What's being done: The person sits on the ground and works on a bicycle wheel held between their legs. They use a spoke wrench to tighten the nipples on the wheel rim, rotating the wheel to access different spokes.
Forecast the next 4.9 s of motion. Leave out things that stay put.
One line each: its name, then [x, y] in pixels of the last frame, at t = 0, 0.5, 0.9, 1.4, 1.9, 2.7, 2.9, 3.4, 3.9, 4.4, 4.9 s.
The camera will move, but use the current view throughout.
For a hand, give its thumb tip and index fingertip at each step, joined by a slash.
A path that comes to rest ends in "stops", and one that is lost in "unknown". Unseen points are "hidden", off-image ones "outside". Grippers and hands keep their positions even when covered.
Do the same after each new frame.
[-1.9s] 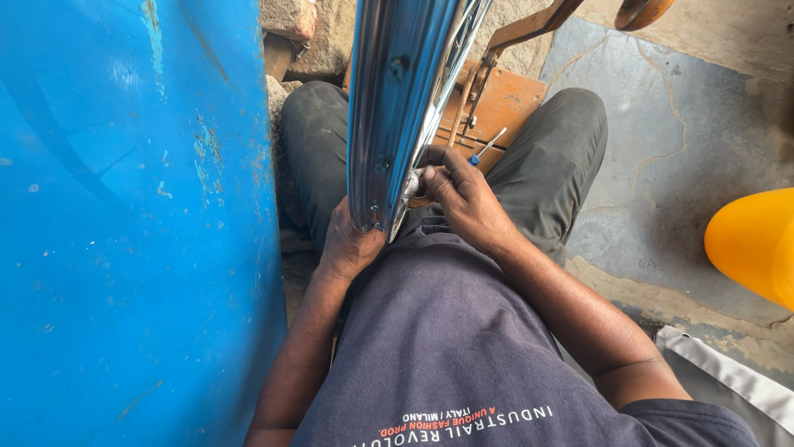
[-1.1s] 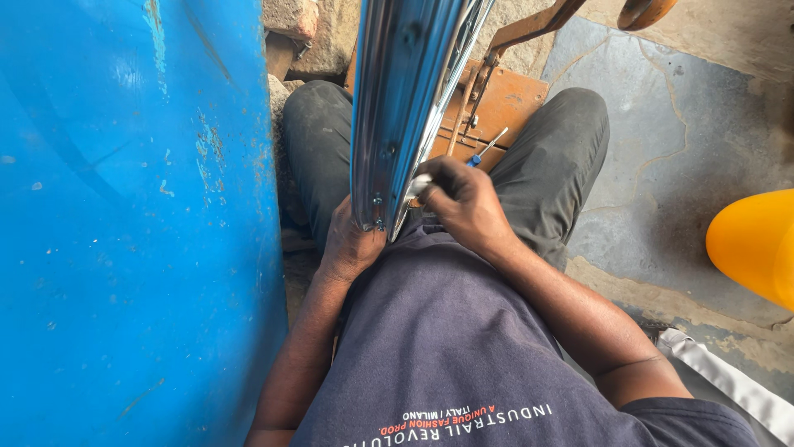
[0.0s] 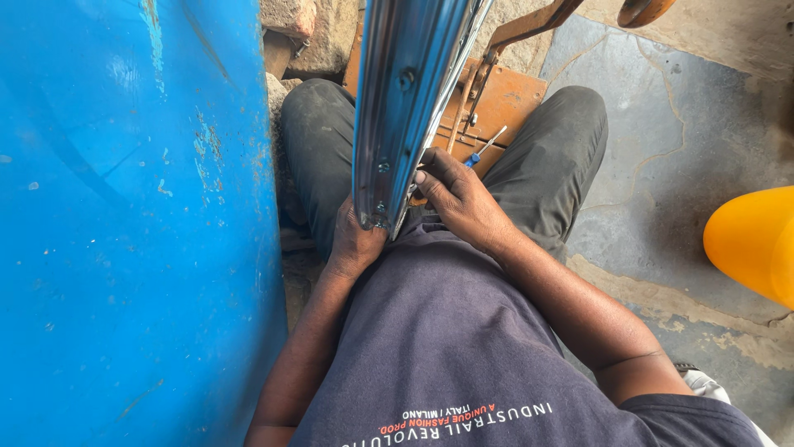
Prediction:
small metal spoke wrench: [417, 180] [416, 180] [415, 183] [415, 181] [416, 182] [419, 181] [417, 183] [436, 157] [418, 180] stops
left hand: [391, 200]/[385, 188] [390, 200]/[386, 189] [397, 206]/[374, 183] [390, 204]/[382, 179] [389, 201]/[373, 177] [391, 206]/[380, 183] [388, 203]/[372, 174] [390, 208]/[372, 176] [390, 202]/[386, 188] [396, 206]/[363, 184] [394, 204]/[362, 180]
right hand: [417, 175]/[410, 163] [426, 180]/[411, 155] [416, 179]/[414, 161] [419, 182]/[415, 165] [422, 180]/[414, 165] [417, 182]/[417, 161] [418, 179]/[411, 160] [443, 153]/[444, 140] [413, 185]/[419, 170] stops

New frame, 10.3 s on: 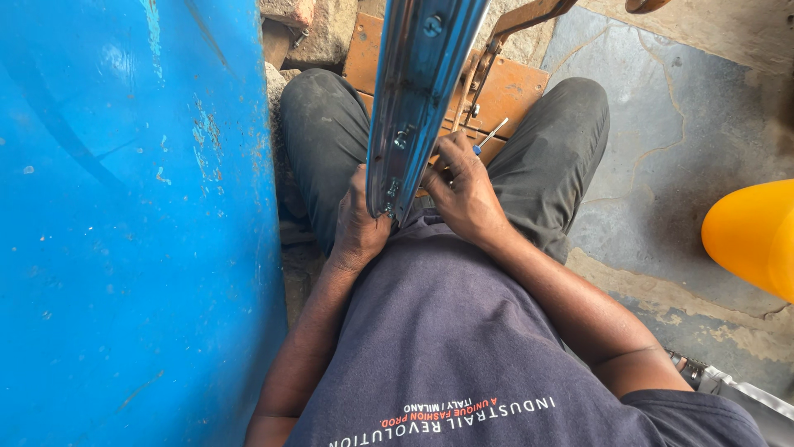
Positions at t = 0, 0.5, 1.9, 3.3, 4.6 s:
right hand: [419, 169]/[418, 148] [419, 173]/[413, 155] [420, 175]/[415, 147] [415, 167]/[407, 147] [397, 179]/[392, 162]

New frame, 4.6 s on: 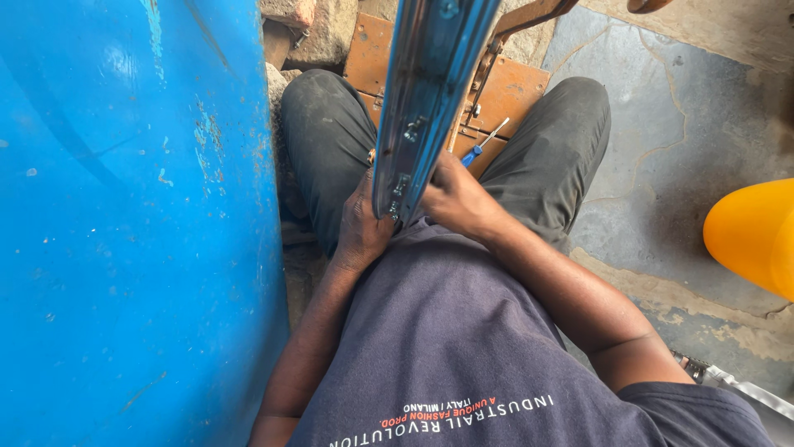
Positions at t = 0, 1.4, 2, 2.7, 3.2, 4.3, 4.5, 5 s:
small metal spoke wrench: hidden [426, 175] [431, 173] [430, 176] [432, 178] [432, 180] [446, 159] [430, 180]
left hand: [397, 191]/[385, 162] [397, 187]/[388, 167] [397, 187]/[386, 166] [396, 189]/[394, 162] [392, 192]/[385, 154] [403, 193]/[384, 162] [397, 191]/[392, 184] [401, 197]/[359, 181]
right hand: [400, 180]/[395, 163] [415, 168]/[416, 161] [429, 170]/[418, 162] [425, 172]/[415, 153] [424, 172]/[415, 155] [432, 175]/[415, 142] [437, 157]/[424, 148] [428, 178]/[413, 161]

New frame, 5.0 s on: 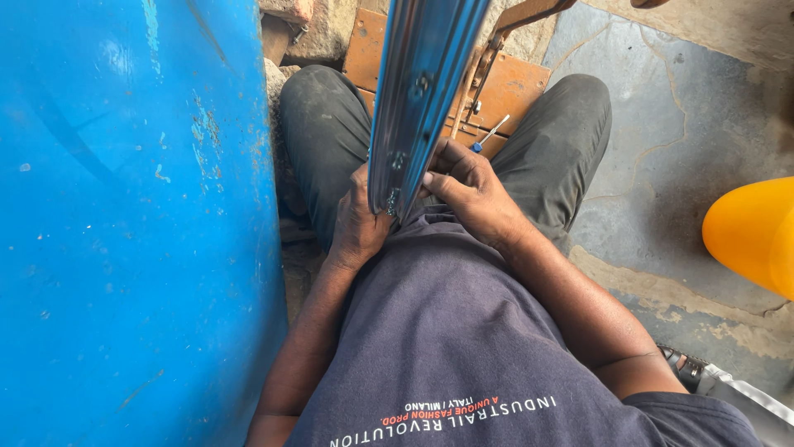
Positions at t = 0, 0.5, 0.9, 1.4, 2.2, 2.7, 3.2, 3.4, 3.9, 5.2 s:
small metal spoke wrench: [428, 178] hidden hidden hidden hidden [442, 168] stops
left hand: [399, 194]/[357, 178] [397, 192]/[372, 156] [401, 190]/[381, 160] [398, 189]/[381, 157] [397, 188]/[374, 146] [398, 194]/[377, 167] [405, 192]/[370, 169] [403, 191]/[379, 152] [400, 191]/[391, 161] [392, 191]/[379, 155]
right hand: [426, 175]/[411, 158] [420, 166]/[419, 152] [412, 165]/[423, 156] [418, 160]/[417, 159] [414, 159]/[408, 153] [418, 163]/[411, 150] stops

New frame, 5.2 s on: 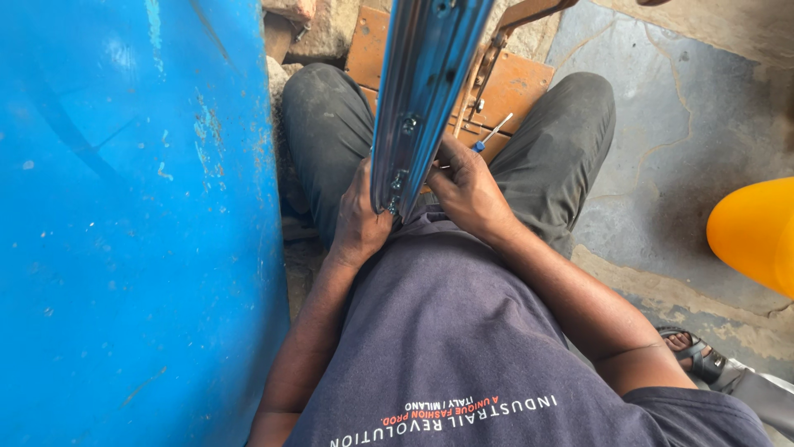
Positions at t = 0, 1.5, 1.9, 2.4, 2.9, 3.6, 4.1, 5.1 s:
left hand: [393, 190]/[380, 154] [402, 190]/[367, 159] [402, 185]/[389, 161] [399, 189]/[379, 157] [401, 189]/[383, 152] [399, 188]/[395, 174] [399, 188]/[389, 173] [400, 186]/[395, 164]
right hand: [422, 167]/[409, 142] [423, 164]/[421, 151] [422, 166]/[419, 163] [428, 167]/[424, 143] [428, 169]/[424, 142] [430, 161]/[429, 137] [428, 166]/[430, 140] [427, 166]/[416, 156]

